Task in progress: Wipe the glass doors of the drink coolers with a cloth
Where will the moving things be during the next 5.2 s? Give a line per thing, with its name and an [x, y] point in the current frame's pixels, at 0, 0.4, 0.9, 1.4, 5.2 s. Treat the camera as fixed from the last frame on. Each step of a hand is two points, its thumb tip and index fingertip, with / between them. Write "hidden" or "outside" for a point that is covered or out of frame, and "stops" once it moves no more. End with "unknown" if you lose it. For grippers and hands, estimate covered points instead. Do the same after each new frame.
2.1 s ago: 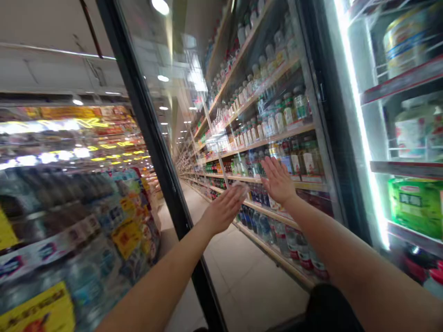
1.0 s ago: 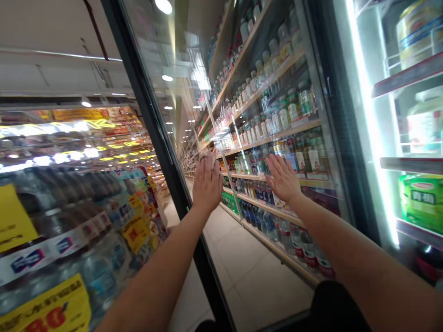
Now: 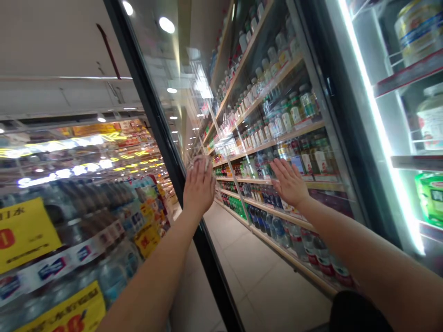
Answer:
small pale cloth: [201, 163] [206, 144] [187, 120] [196, 110] [244, 130]
left hand: [216, 181]/[216, 163] [215, 162]/[216, 145] [205, 136]/[197, 118] [208, 131]/[206, 114] [245, 145]/[241, 128]
right hand: [274, 180]/[271, 165] [255, 148]/[254, 131] [255, 149]/[255, 132] [248, 126]/[249, 110] unknown

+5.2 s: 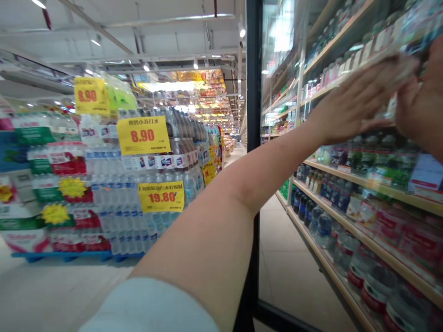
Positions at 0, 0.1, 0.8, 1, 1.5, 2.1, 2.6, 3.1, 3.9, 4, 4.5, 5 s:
small pale cloth: [400, 66] [379, 53] [369, 47] [347, 39] [375, 58] [370, 79] [355, 53] [338, 56] outside outside [355, 62] [372, 67]
left hand: [384, 96]/[387, 66] [378, 89]/[389, 60] [362, 102]/[394, 57] [371, 81]/[364, 38] [369, 105]/[401, 64] [356, 114]/[383, 81] [352, 96]/[377, 53] [315, 85]/[317, 56] [310, 100]/[305, 71] [309, 100]/[305, 71] [310, 101]/[304, 73] [307, 103]/[301, 76]

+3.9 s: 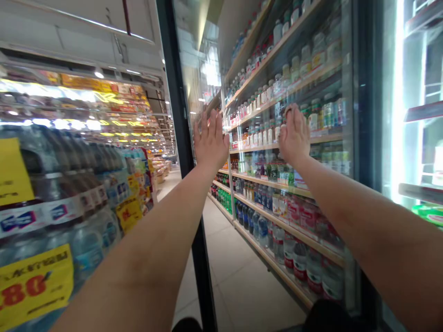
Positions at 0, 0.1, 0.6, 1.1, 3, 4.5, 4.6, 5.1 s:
small pale cloth: [291, 111] [309, 112] [251, 113] [260, 118] [332, 127] [299, 107] [264, 105] [281, 109]
left hand: [230, 134]/[222, 113] [229, 134]/[222, 113] [230, 135]/[222, 114] [229, 136]/[220, 115] [233, 136]/[221, 115] [235, 137]/[222, 113] [235, 137]/[221, 114] [242, 144]/[223, 112]
right hand: [283, 130]/[288, 110] [297, 128]/[304, 110] [248, 133]/[246, 113] [260, 137]/[256, 117] [320, 128]/[327, 118] [290, 125]/[296, 107] [261, 127]/[261, 107] [277, 130]/[276, 111]

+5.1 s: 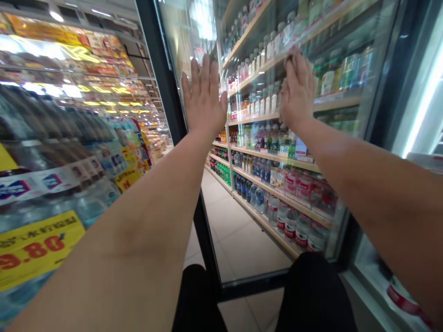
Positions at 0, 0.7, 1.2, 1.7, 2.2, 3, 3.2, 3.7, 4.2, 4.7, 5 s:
small pale cloth: [293, 55] [277, 47] [293, 46] [264, 70] [238, 91] [343, 104] [297, 94] [260, 114] [308, 101] [241, 117] [314, 84]
left hand: [241, 104]/[217, 59] [233, 92]/[217, 59] [237, 96]/[220, 62] [240, 132]/[236, 101] [237, 135]/[237, 102] [239, 131]/[237, 102] [241, 134]/[237, 102] [243, 130]/[238, 102] [240, 129]/[236, 104] stops
right hand: [284, 87]/[286, 60] [269, 74]/[272, 50] [285, 79]/[285, 51] unknown

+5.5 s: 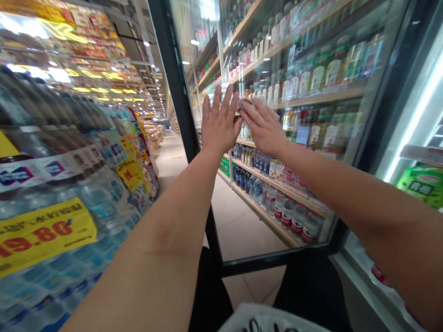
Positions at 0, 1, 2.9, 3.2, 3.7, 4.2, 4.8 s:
small pale cloth: [243, 104] [251, 83] [357, 99] [260, 77] [290, 88] [332, 83] [270, 81]
right hand: [252, 126]/[239, 109] [256, 111]/[246, 91] [339, 97]/[343, 84] [257, 103]/[254, 80] [287, 114]/[284, 92] [307, 96]/[324, 84] [269, 106]/[266, 85]

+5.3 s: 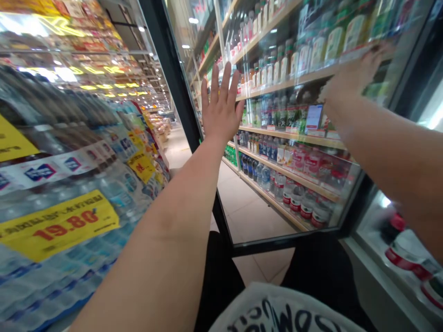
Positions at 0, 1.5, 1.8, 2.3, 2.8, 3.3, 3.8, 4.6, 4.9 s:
small pale cloth: [380, 50] [312, 46] [256, 52] [307, 32] [296, 53] [277, 58] [258, 55] [306, 17] [278, 50]
right hand: [279, 104]/[273, 87] [298, 80]/[306, 51] [259, 89]/[251, 61] [293, 72]/[298, 38] [285, 88]/[287, 59] [271, 94]/[269, 63] [260, 95]/[252, 64] [290, 55]/[296, 25] [275, 88]/[270, 60]

